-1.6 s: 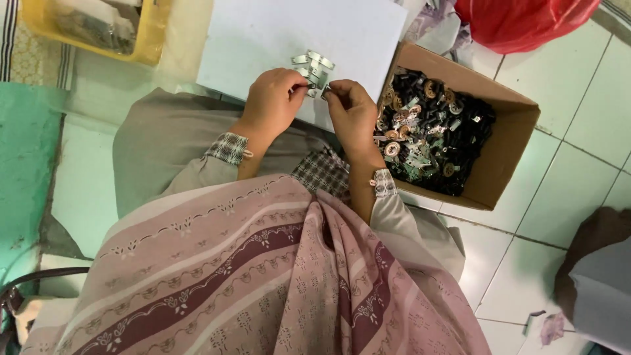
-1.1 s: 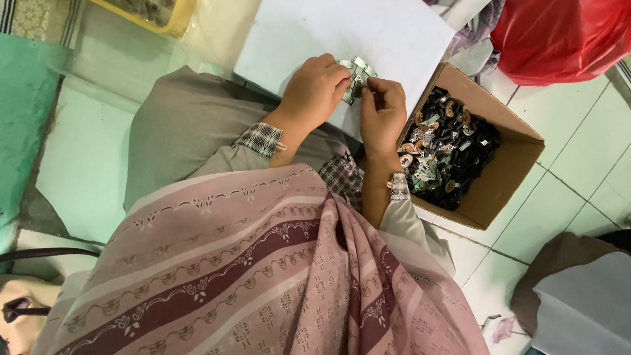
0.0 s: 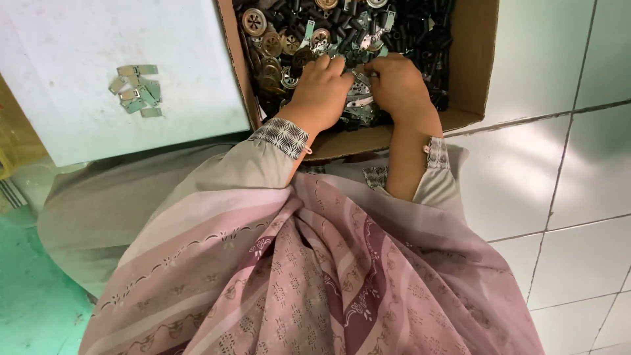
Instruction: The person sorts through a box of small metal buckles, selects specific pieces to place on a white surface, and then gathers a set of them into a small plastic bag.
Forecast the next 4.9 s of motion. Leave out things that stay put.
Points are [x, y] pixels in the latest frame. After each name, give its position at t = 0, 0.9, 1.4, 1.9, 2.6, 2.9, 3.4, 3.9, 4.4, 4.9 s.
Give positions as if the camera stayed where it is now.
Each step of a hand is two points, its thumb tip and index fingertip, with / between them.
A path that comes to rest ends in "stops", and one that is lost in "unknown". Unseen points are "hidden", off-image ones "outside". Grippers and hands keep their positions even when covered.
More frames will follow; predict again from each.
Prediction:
small flat silver buckle: hidden hidden hidden hidden [432, 57] [435, 57] [437, 57] [432, 59] [426, 58] [346, 87]
left hand: [338, 88]/[343, 86] [328, 86]/[332, 75] [367, 58]/[382, 27] [371, 82]/[369, 74] [377, 73]/[377, 60] [376, 78]/[390, 59] [369, 76]/[378, 54] [367, 74]/[371, 64] [385, 76]/[385, 70] [299, 122]/[304, 124]
right hand: [376, 79]/[366, 70] [361, 73]/[363, 68] [416, 76]/[424, 78] [426, 70]/[435, 70] [433, 68]/[443, 69] [434, 70]/[445, 70] [436, 70]/[445, 73] [432, 70]/[440, 73] [428, 67]/[437, 67] [352, 92]/[361, 89]

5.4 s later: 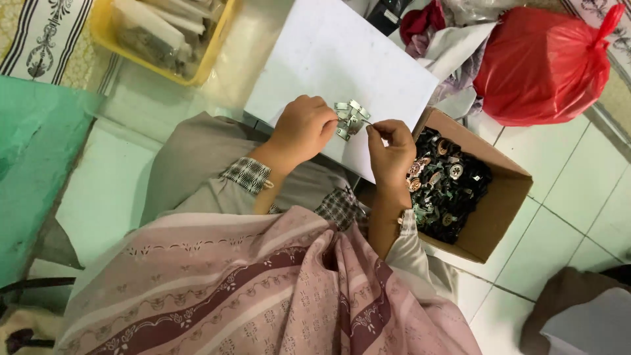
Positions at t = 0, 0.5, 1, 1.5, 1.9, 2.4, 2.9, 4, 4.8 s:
small flat silver buckle: [365, 120] [341, 111] [344, 117] hidden hidden hidden hidden hidden hidden
left hand: [331, 115]/[328, 125] [324, 111]/[319, 120] [326, 111]/[321, 109] [359, 122]/[337, 129] [412, 181]/[402, 180] [446, 162]/[450, 162] [438, 164]/[443, 163] [414, 187]/[415, 187] [407, 185]/[410, 185]
right hand: [370, 128]/[376, 128] [347, 110]/[346, 109] [350, 118]/[348, 115] [385, 139]/[371, 137] [472, 191]/[476, 186] [474, 185]/[478, 175] [461, 187]/[463, 175] [437, 173]/[442, 166] [434, 178]/[433, 171]

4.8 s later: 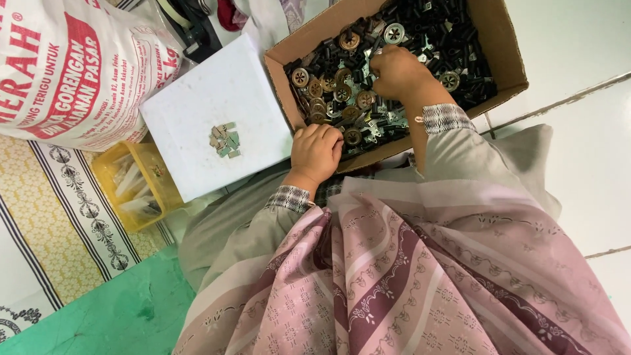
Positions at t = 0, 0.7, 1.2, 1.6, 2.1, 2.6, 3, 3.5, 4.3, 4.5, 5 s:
small flat silver buckle: hidden hidden [294, 168] [183, 166] [181, 155] [185, 152] hidden hidden hidden hidden hidden
small flat silver buckle: hidden hidden [318, 125] [242, 134] [210, 144] [217, 142] hidden hidden hidden hidden hidden
left hand: [338, 140]/[338, 138] [337, 143]/[332, 142] [282, 166]/[283, 169] [179, 167]/[177, 171] [177, 155]/[178, 162] [181, 157]/[181, 156] [198, 165]/[195, 176] [261, 192]/[262, 193] [359, 92]/[351, 97] [350, 90]/[353, 86] [343, 89]/[347, 90]
right hand: [385, 83]/[380, 78] [372, 115]/[371, 115] [329, 122]/[330, 117] [248, 143]/[250, 140] [215, 145]/[216, 143] [219, 134]/[221, 134] [234, 154]/[231, 153] [375, 69]/[368, 60] [406, 78]/[400, 81] [404, 72]/[391, 49] [387, 97]/[373, 95]

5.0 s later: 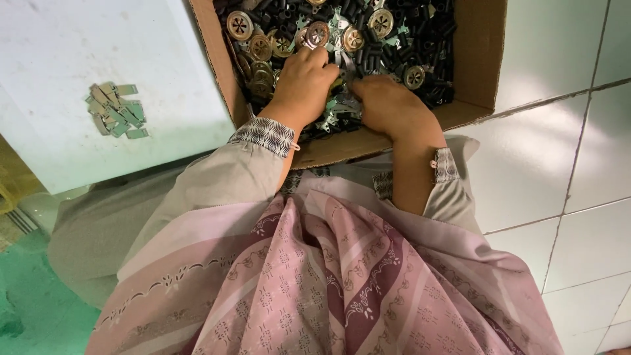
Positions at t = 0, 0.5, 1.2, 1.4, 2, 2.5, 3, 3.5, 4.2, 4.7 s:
small flat silver buckle: hidden hidden hidden hidden hidden [243, 149] [77, 171] [62, 153] hidden hidden
small flat silver buckle: hidden hidden hidden hidden [334, 76] [273, 107] [84, 168] hidden hidden hidden
left hand: [323, 78]/[327, 80] [321, 91]/[324, 92] [317, 93]/[322, 92] [319, 92]/[321, 89] [317, 89]/[316, 84] [231, 157]/[238, 160] [81, 172]/[69, 184] [70, 153]/[78, 170] [45, 269]/[39, 257] [60, 247]/[57, 232]
right hand: [372, 107]/[355, 95] [389, 62]/[376, 44] [358, 79]/[360, 59] [359, 66]/[355, 60] [347, 78]/[346, 77] [290, 105]/[285, 102] [91, 164]/[79, 167] [102, 146]/[118, 158] [71, 216]/[68, 216] [103, 138]/[105, 128]

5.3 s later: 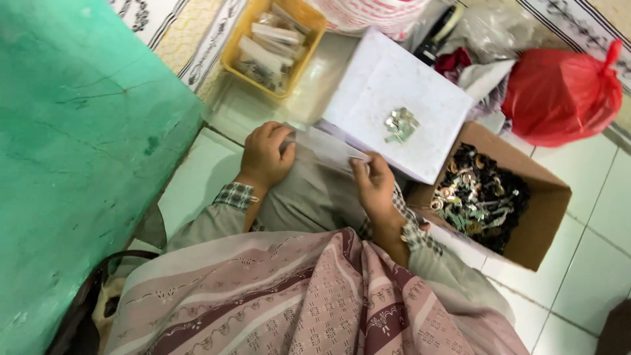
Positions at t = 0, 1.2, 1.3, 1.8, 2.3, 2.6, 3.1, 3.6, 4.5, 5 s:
small clear plastic bag: [326, 150] [427, 215] [420, 220] [434, 225] [407, 238] [424, 238] [426, 239] [432, 230] [414, 223] [405, 216]
left hand: [295, 144]/[290, 132] [409, 216]/[403, 220] [403, 215]/[395, 222] [377, 266]/[373, 261] [408, 218]/[412, 218] [423, 225]/[423, 229] [430, 232]/[405, 232] [426, 236]/[410, 230] [400, 201]/[401, 205] [386, 222]/[394, 224]
right hand: [353, 163]/[356, 163] [472, 238]/[477, 227] [460, 238]/[446, 234] [461, 228]/[459, 226] [410, 256]/[413, 251] [440, 247]/[462, 219] [454, 239]/[447, 234] [443, 234]/[447, 236] [421, 250]/[415, 250] [410, 224]/[413, 207]

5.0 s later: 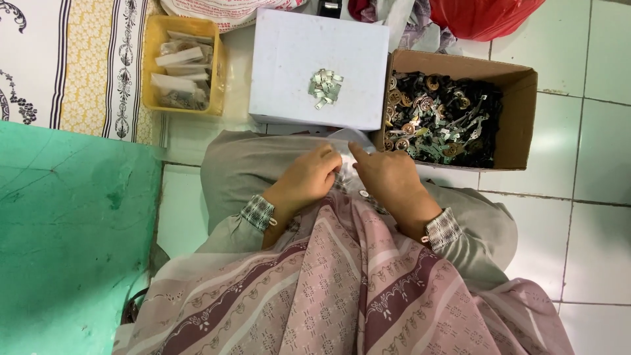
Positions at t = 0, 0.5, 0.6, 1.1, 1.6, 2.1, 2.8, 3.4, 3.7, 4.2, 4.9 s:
small clear plastic bag: [347, 156] [354, 143] [358, 145] [344, 157] [347, 154] [325, 144] [272, 113] [263, 93] [263, 99] [293, 96] hidden
bunch of small silver buckles: [325, 87] [325, 87] [325, 87] [325, 87] [325, 87] [325, 87] [328, 79] [329, 84] [327, 88] [295, 82] hidden
left hand: [330, 169]/[337, 169] [342, 159]/[343, 156] [344, 157]/[345, 153] [335, 156]/[328, 138] [338, 158]/[345, 149] [316, 159]/[314, 161] [248, 100]/[262, 99] [242, 80]/[250, 64] [241, 89]/[250, 72] [276, 83]/[293, 71] [247, 67]/[257, 26]
right hand: [359, 161]/[353, 144] [407, 147]/[402, 138] [393, 154]/[389, 148] [354, 173]/[356, 174] [359, 149]/[359, 136] [327, 172]/[325, 170] [338, 90]/[338, 82] [329, 94]/[333, 91] [331, 90]/[333, 88] [290, 87]/[296, 81] [336, 98]/[331, 88]

